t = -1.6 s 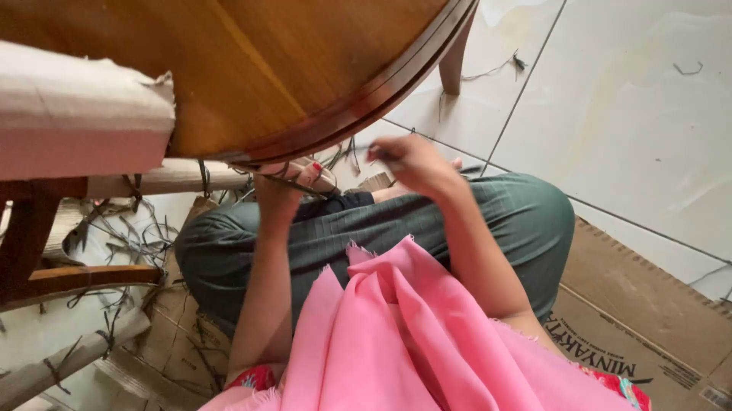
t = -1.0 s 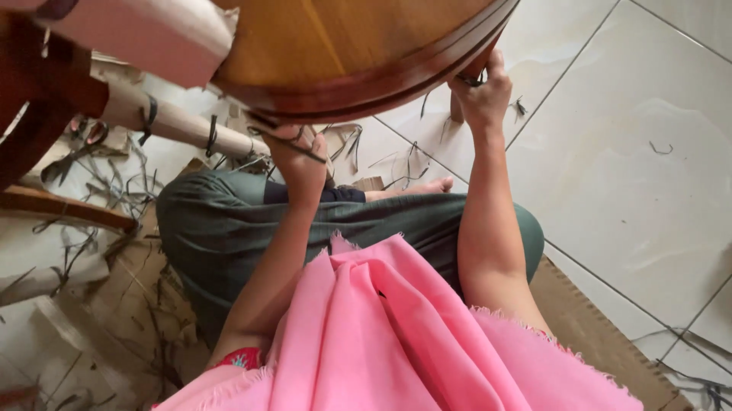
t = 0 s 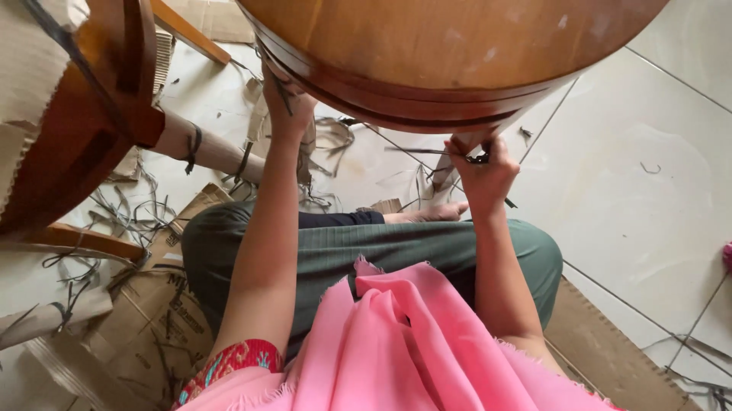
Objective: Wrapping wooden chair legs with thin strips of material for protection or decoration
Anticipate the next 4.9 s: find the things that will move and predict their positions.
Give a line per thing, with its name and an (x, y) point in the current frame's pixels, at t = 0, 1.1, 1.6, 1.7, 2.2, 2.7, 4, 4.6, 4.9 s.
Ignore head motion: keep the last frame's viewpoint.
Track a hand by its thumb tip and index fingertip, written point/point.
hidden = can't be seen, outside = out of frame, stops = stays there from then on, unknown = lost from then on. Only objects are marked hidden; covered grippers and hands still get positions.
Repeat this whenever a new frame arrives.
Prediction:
round wooden chair: (440, 51) (396, 162) stops
long corrugated cardboard strip: hidden hidden hidden hidden hidden hidden (113, 376) (144, 354) (170, 336)
short corrugated cardboard strip: hidden hidden hidden hidden hidden hidden hidden (153, 380) (202, 359)
bunch of black ties: (471, 156) (375, 215) (399, 203) (389, 195) (336, 203) (182, 357) (163, 339) hidden hidden
left hand: (304, 78)/(280, 39) (395, 236)/(393, 206) (368, 235)/(375, 227) (370, 236)/(374, 227) (344, 258)/(346, 244) (210, 380)/(210, 370) (156, 384)/(146, 385) outside outside
right hand: (450, 143)/(479, 148) (382, 225)/(386, 229) (404, 203)/(407, 215) (393, 199)/(399, 210) (331, 210)/(324, 217) (184, 367)/(188, 367) (158, 347)/(173, 320) (201, 336)/(211, 326) (184, 347)/(185, 331)

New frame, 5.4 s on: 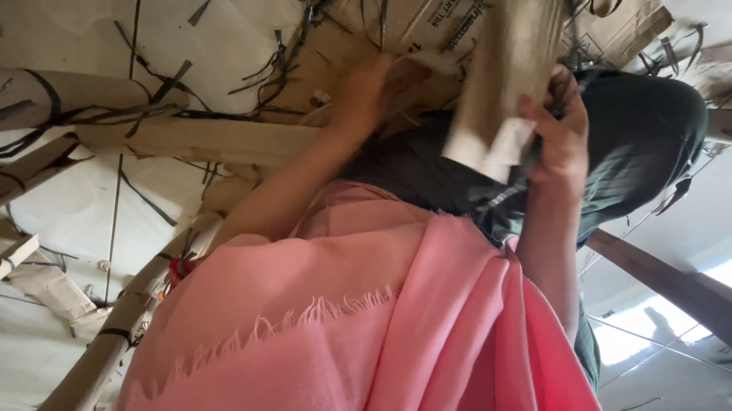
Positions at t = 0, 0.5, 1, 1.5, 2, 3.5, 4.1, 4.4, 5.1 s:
long corrugated cardboard strip: (512, 74) (571, 59) outside outside outside (694, 205) outside outside (717, 333)
short corrugated cardboard strip: (471, 120) (480, 124) (466, 116) (449, 124) hidden outside stops
bunch of black ties: hidden (552, 102) (502, 81) (478, 101) (644, 186) (712, 290) outside outside outside
left hand: (395, 85)/(398, 64) (465, 69)/(488, 56) (274, 78)/(278, 82) (374, 46)/(372, 42) (514, 62)/(508, 53) (618, 206)/(666, 199) outside outside (668, 269)/outside
right hand: (523, 102)/(548, 78) (516, 98)/(533, 92) (490, 83)/(508, 75) (475, 94)/(501, 108) (603, 126)/(611, 162) (618, 225)/(681, 251) (676, 206)/(726, 218) (588, 216)/(643, 216) (705, 393)/outside

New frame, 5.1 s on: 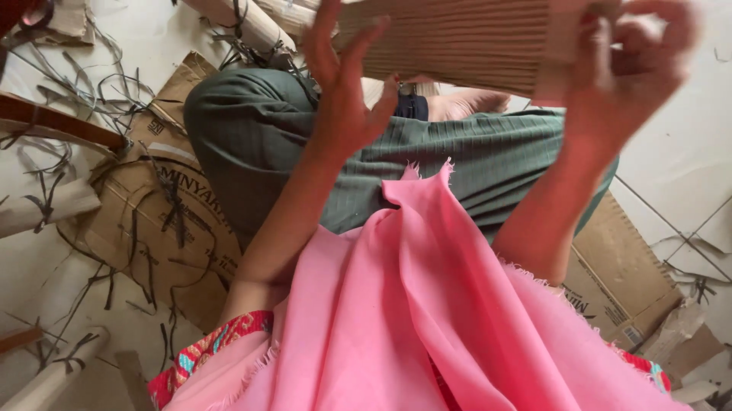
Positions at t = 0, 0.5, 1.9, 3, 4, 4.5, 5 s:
long corrugated cardboard strip: (463, 43) (485, 49) (465, 20) outside stops
black plastic tie: hidden hidden hidden (341, 16) (383, 52) (414, 67) (445, 85)
left hand: (391, 81)/(384, 27) (429, 107)/(425, 75) (427, 45)/(425, 36) (334, 42)/(347, 35) (366, 55)/(367, 61) (415, 67)/(406, 62) (440, 78)/(431, 75)
right hand: (602, 24)/(625, 20) (584, 95)/(581, 54) unknown

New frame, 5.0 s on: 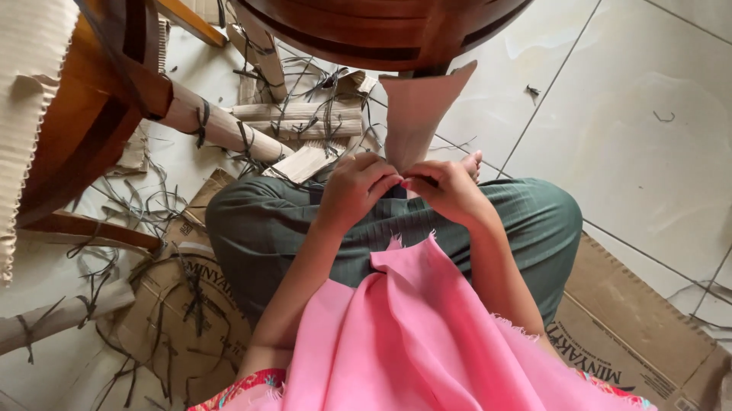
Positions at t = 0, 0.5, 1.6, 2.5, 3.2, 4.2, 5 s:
long corrugated cardboard strip: (417, 112) (417, 112) (417, 112) (417, 112) (406, 111) (420, 92) (424, 90)
black plastic tie: (405, 180) (472, 153) (498, 62) (376, 93) (405, 115) (443, 106) (423, 113)
left hand: (399, 176)/(392, 174) (377, 160)/(372, 162) (366, 120)/(369, 107) (353, 96)/(359, 88) (389, 123)/(387, 125) (422, 114)/(434, 108) (418, 115)/(426, 114)
right hand: (411, 184)/(405, 181) (526, 166)/(515, 168) (523, 90)/(515, 81) (476, 89)/(468, 83) (425, 112)/(439, 107) (449, 119)/(450, 118) (444, 110)/(427, 112)

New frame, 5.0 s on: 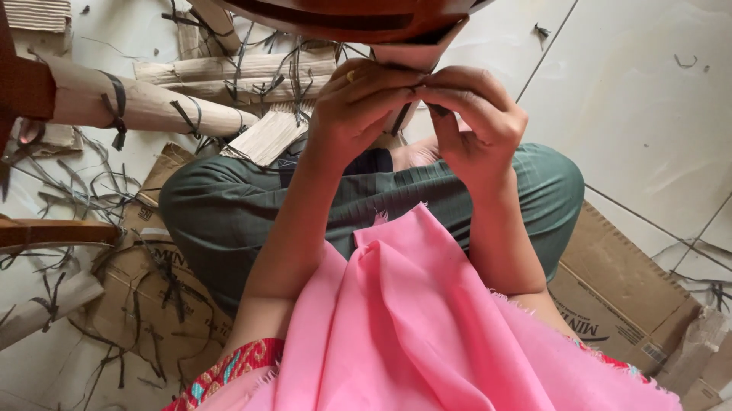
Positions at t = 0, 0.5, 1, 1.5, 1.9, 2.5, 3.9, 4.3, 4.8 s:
black plastic tie: (412, 94) (395, 99) (393, 73) (396, 78) (396, 87) (419, 69) (420, 76) (415, 77) (407, 72)
left hand: (404, 95)/(415, 92) (387, 79)/(406, 86) (396, 79)/(386, 57) (397, 100)/(399, 92) (390, 99)/(383, 107) (390, 94)/(396, 107) (401, 81)/(409, 81) (400, 88)/(404, 81) (398, 86)/(386, 70)
right hand: (439, 91)/(416, 95) (420, 91)/(419, 94) (421, 91)/(406, 85) (429, 90)/(416, 91) (430, 81)/(414, 87) (451, 54)/(444, 67) (440, 87)/(425, 83) (431, 86)/(418, 80) (432, 85)/(419, 82)

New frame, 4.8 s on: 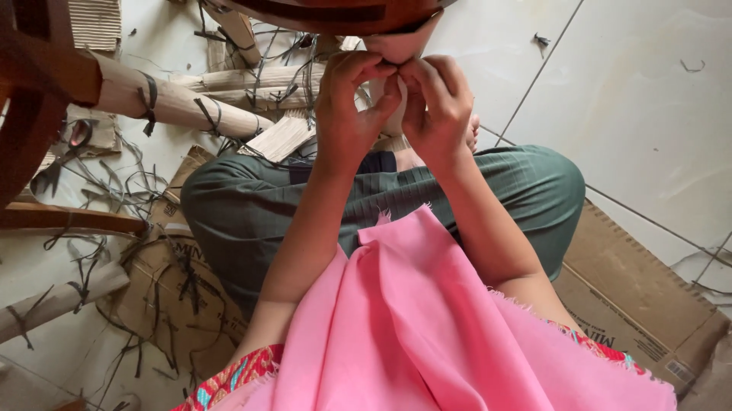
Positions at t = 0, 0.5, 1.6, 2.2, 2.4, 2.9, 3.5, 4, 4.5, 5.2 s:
black plastic tie: hidden hidden hidden hidden hidden (319, 85) (306, 94) (297, 117) (328, 104) (330, 102)
left hand: (390, 77)/(375, 59) (399, 80)/(372, 64) (385, 93)/(354, 93) (351, 157)/(346, 144) (314, 144)/(310, 137) (307, 139)/(301, 129) (320, 149)/(315, 127) (317, 151)/(327, 148) (322, 146)/(330, 152) (350, 119)/(355, 116)
right hand: (419, 74)/(406, 70) (411, 87)/(408, 77) (413, 82)/(402, 82) (373, 155)/(376, 150) (334, 147)/(333, 143) (309, 130)/(311, 103) (305, 150)/(302, 142) (324, 137)/(310, 133) (327, 116)/(322, 127) (360, 135)/(355, 146)

